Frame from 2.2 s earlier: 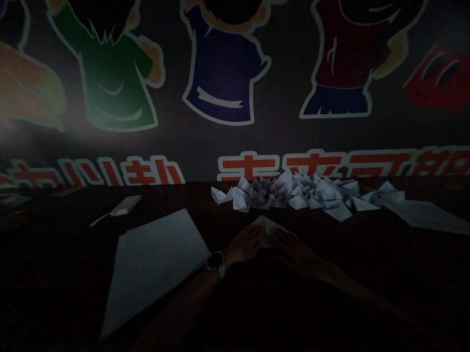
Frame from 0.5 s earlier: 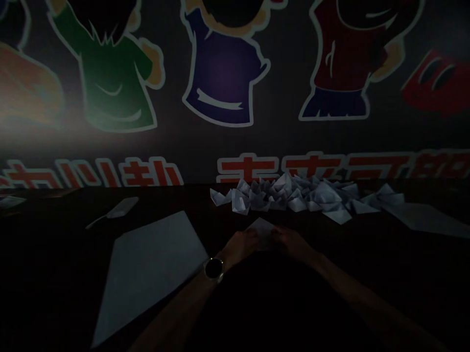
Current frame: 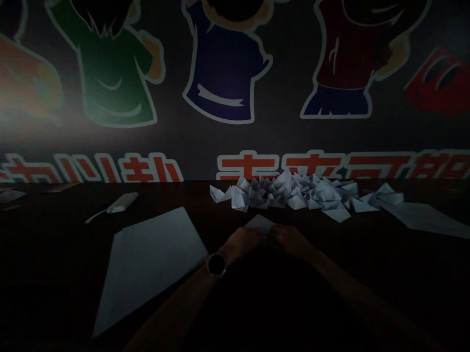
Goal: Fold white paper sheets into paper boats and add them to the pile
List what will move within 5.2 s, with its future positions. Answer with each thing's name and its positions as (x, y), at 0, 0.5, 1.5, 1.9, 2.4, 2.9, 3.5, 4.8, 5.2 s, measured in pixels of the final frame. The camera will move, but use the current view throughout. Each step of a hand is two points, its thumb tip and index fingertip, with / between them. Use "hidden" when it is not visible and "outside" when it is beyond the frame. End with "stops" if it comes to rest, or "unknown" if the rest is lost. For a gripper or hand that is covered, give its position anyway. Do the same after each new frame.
left hand: (256, 240)/(257, 244) (252, 229)/(252, 230) (272, 252)/(270, 233) (244, 253)/(243, 232) (249, 245)/(244, 235) (250, 233)/(245, 226) (258, 228)/(256, 230) (259, 246)/(265, 239) (257, 243)/(262, 240)
right hand: (272, 240)/(270, 242) (273, 228)/(271, 229) (279, 227)/(282, 228) (281, 227)/(283, 228) (296, 226)/(294, 223) (282, 229)/(284, 228) (283, 220)/(280, 216) (279, 239)/(269, 237) (279, 238)/(275, 238)

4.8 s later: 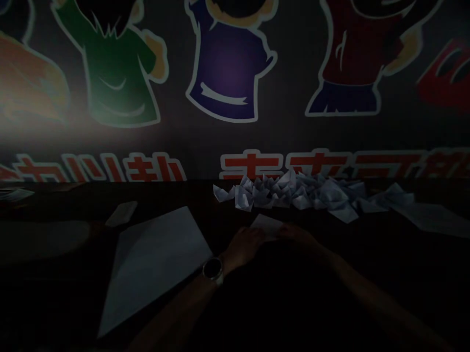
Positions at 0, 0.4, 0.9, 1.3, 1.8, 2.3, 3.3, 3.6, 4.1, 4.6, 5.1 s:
left hand: (264, 246)/(269, 239) (262, 243)/(266, 241) (256, 233)/(254, 236) (253, 233)/(251, 236) (251, 236)/(250, 237) (251, 236)/(249, 237) (279, 259)/(274, 235) (278, 263)/(273, 235) (270, 267)/(267, 239) (272, 245)/(270, 236) (262, 237)/(264, 241)
right hand: (284, 240)/(274, 237) (284, 238)/(280, 238) (284, 228)/(285, 229) (285, 228)/(287, 229) (284, 228)/(287, 229) (295, 227)/(297, 228) (280, 240)/(270, 228) (273, 252)/(267, 231) (279, 253)/(273, 230) (289, 250)/(291, 231) (278, 235)/(272, 232)

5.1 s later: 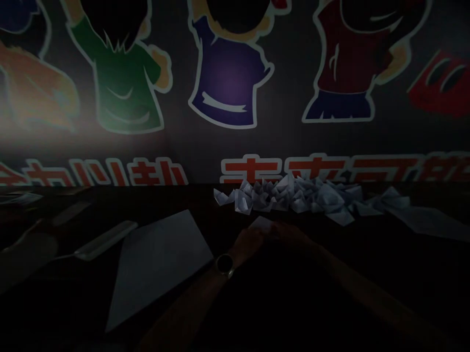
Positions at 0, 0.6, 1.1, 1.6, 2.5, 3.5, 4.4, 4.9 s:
folded white paper sheet: (264, 227) (264, 226) (266, 228) (265, 228) (266, 226) (267, 227) (271, 223) (252, 259)
left hand: (261, 240)/(263, 243) (259, 232)/(258, 234) (255, 230)/(253, 230) (247, 229)/(246, 227) (279, 251)/(275, 234) (258, 238)/(259, 233) (266, 234)/(270, 247) (266, 231)/(273, 245)
right hand: (277, 237)/(270, 235) (275, 231)/(272, 231) (279, 227)/(280, 228) (291, 226)/(293, 225) (296, 227)/(293, 223) (280, 237)/(283, 227) (291, 215)/(291, 220) (274, 229)/(266, 235)

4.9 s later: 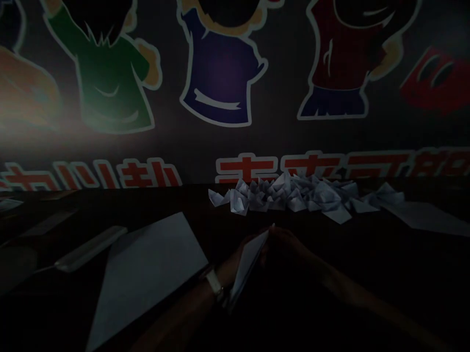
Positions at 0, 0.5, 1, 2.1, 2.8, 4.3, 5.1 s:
folded white paper sheet: (248, 262) (262, 276) (267, 284) (269, 286) (265, 285) (270, 251) (269, 265)
left hand: (263, 232)/(270, 246) (269, 243)/(265, 234) unknown
right hand: (270, 230)/(263, 236) (268, 234)/(264, 239) (267, 236)/(261, 231) (276, 243)/(259, 231) (270, 232)/(268, 236) (283, 218)/(282, 219) (279, 221)/(276, 223)

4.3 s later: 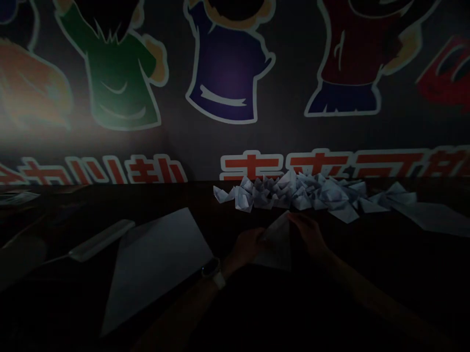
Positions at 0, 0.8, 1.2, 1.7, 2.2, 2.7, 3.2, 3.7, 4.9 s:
folded white paper sheet: (275, 247) (274, 262) (273, 263) (280, 281) (279, 282) (277, 286) (276, 287) (274, 281) (274, 273)
left hand: (272, 240)/(269, 237) (275, 235)/(271, 250) (277, 239)/(268, 251) (272, 229)/(277, 242) (274, 231)/(278, 243) (275, 233)/(273, 248) (278, 236)/(269, 251) (274, 231)/(268, 247) (275, 233)/(270, 248)
right hand: (289, 215)/(287, 217) (285, 219)/(281, 220) (281, 220)/(284, 224) (276, 225)/(276, 228) (277, 226)/(276, 230) (274, 228)/(273, 230) (277, 225)/(276, 232) (280, 225)/(274, 229) (278, 224)/(276, 228)

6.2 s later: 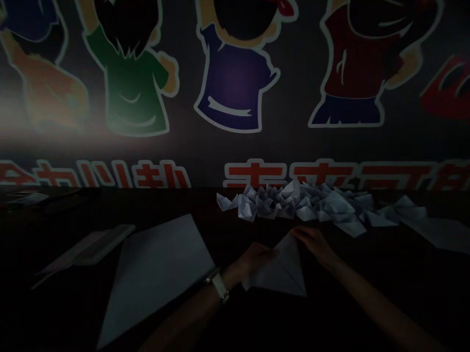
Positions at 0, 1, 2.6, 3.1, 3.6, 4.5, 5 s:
folded white paper sheet: (282, 270) (246, 232) (270, 293) (267, 290) (265, 293) (271, 294) (273, 297)
left hand: (278, 252)/(268, 266) (229, 209)/(244, 211) (272, 243)/(274, 242) (272, 239)/(273, 241) unknown
right hand: (291, 231)/(289, 233) (278, 245)/(278, 248) (276, 249)/(268, 237) (280, 251)/(268, 238) (276, 243)/(274, 247) (281, 238)/(278, 243) (279, 242)/(277, 245)

